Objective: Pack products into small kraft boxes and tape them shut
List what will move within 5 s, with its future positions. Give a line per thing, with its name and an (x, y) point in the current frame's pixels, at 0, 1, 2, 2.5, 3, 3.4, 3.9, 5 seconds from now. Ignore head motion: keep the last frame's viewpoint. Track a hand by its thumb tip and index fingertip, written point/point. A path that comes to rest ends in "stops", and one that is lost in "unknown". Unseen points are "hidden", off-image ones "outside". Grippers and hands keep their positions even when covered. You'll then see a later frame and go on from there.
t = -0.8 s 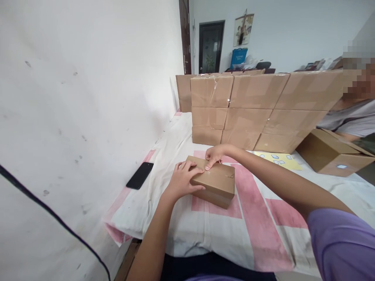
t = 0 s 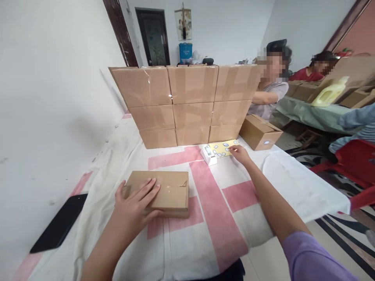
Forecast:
small kraft box with torn flap: (158, 193) (158, 193) (158, 193) (158, 193) (158, 193) (152, 188) stops
blue-edged white label: hidden hidden (186, 198) (181, 192) hidden hidden hidden (179, 202)
left hand: (157, 204)/(160, 186) (229, 259)/(231, 253) (229, 257)/(231, 252) (231, 257)/(232, 251) (200, 205)/(206, 201) (175, 171)/(171, 177) stops
right hand: (230, 150)/(230, 151) (217, 156)/(214, 154) (188, 196)/(191, 195) (185, 195)/(186, 190) (185, 194)/(186, 195) (182, 199)/(184, 198) (180, 201)/(179, 176) (182, 201)/(179, 177)

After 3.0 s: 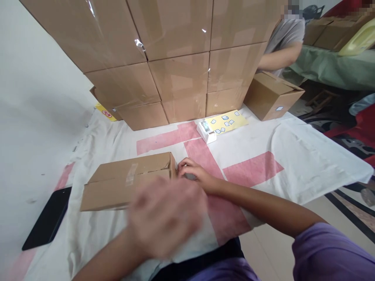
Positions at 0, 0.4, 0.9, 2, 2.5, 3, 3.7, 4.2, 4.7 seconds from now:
small kraft box with torn flap: (131, 181) (136, 180) (139, 179) (138, 179) (215, 172) (242, 131) (265, 94) stops
small kraft box with rounded flaps: hidden hidden hidden hidden (99, 98) (99, 98) (97, 88) (103, 92) (35, 115)
yellow product carton: (106, 113) (106, 113) (106, 113) (106, 113) (106, 113) (106, 113) (106, 113) (95, 106) (48, 147)
blue-edged white label: hidden hidden hidden (177, 185) hidden hidden hidden hidden (271, 98)
left hand: (194, 203)/(202, 196) (162, 157)/(160, 163) (163, 159)/(161, 165) (163, 160)/(161, 165) (88, 145)/(92, 143) (139, 155)/(140, 154) (106, 108)/(103, 106) (94, 105)/(97, 105) (35, 149)/(56, 144)
right hand: (179, 182)/(181, 182) (176, 187)/(178, 186) (174, 189)/(171, 161) (176, 190)/(171, 162) (238, 205)/(260, 169) unknown

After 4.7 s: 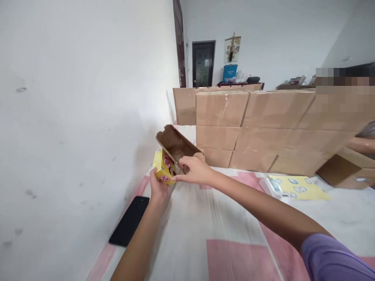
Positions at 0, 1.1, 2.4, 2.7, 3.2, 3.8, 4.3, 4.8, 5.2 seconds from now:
small kraft box with rounded flaps: (180, 150) (287, 275) (262, 259) (264, 252) (259, 247) (254, 238) (256, 231) (247, 229) (246, 232)
yellow product carton: (164, 167) (307, 248) (270, 257) (248, 233) (247, 234) (244, 230) (242, 224) stops
left hand: (158, 166)/(163, 164) (271, 226)/(262, 229) (255, 272)/(275, 260) (230, 245)/(248, 230) (224, 243)/(240, 223) (222, 234)/(237, 216) (243, 211)/(253, 218) (217, 192)/(220, 186) (223, 233)/(232, 214)
right hand: (174, 176)/(187, 170) (335, 265)/(307, 250) outside outside outside/(318, 277) (322, 272)/(304, 256) (291, 258)/(277, 235) (295, 253)/(281, 243) (288, 240)/(287, 225)

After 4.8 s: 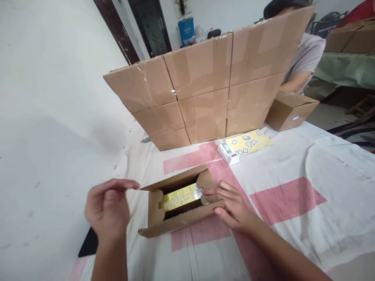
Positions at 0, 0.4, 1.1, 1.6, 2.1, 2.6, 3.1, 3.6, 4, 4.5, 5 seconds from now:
left hand: (119, 190)/(129, 181) (159, 215)/(166, 195) (186, 214)/(180, 191) stops
right hand: (215, 208)/(207, 204) (215, 198)/(213, 186) (236, 157)/(232, 156) (232, 153)/(235, 153) (229, 151)/(231, 151) (235, 156)/(235, 156) (234, 156)/(235, 158) (235, 159)/(235, 161) (234, 157)/(234, 160) (235, 159)/(238, 166) (238, 158)/(244, 167)

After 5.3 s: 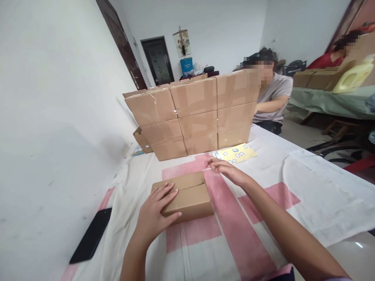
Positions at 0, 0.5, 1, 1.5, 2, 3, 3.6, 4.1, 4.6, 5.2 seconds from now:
blue-edged white label: hidden hidden hidden hidden hidden hidden hidden hidden (226, 148) (214, 202)
strip of clear tape: (207, 162) (175, 196) (175, 196) (174, 195) (176, 193) (180, 186) (182, 189) stops
left hand: (177, 210)/(177, 190) (175, 213)/(177, 193) (176, 214)/(177, 195) (175, 214)/(180, 194) (174, 212)/(181, 195) (177, 212)/(182, 198) stops
right hand: (214, 170)/(217, 173) (177, 195)/(182, 196) (176, 196)/(181, 195) (176, 195)/(183, 192) (181, 194)/(184, 187) (179, 185)/(188, 177) (231, 150)/(230, 151) (226, 154)/(226, 152) (226, 149)/(224, 151) (213, 203)/(214, 200)

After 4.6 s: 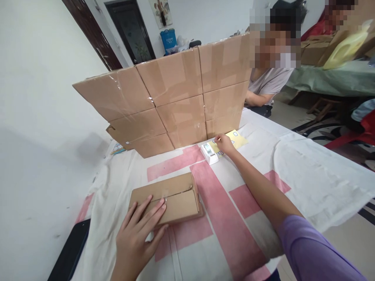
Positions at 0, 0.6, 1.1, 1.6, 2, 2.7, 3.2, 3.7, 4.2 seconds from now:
small kraft box with rounded flaps: (166, 203) (170, 202) (170, 201) (171, 201) (170, 201) (170, 205) (168, 206) (226, 178) (277, 123)
blue-edged white label: (216, 138) (203, 205) (202, 203) (201, 203) (200, 202) (199, 216) (198, 220) hidden hidden
strip of clear tape: (165, 194) (165, 194) (165, 194) (165, 194) (165, 194) (166, 199) (164, 200) (227, 174) hidden
left hand: (160, 221)/(166, 206) (162, 224)/(164, 209) (163, 223)/(164, 208) (163, 223)/(164, 208) (164, 224)/(165, 208) (197, 221)/(182, 214) (197, 219)/(182, 215) (240, 217)/(253, 210) (284, 137)/(284, 122)
right hand: (216, 140)/(214, 141) (202, 208)/(203, 202) (201, 205)/(203, 202) (200, 204)/(203, 201) (199, 204)/(197, 190) (198, 211)/(202, 198) (197, 218)/(191, 196) (253, 215)/(254, 190) unknown

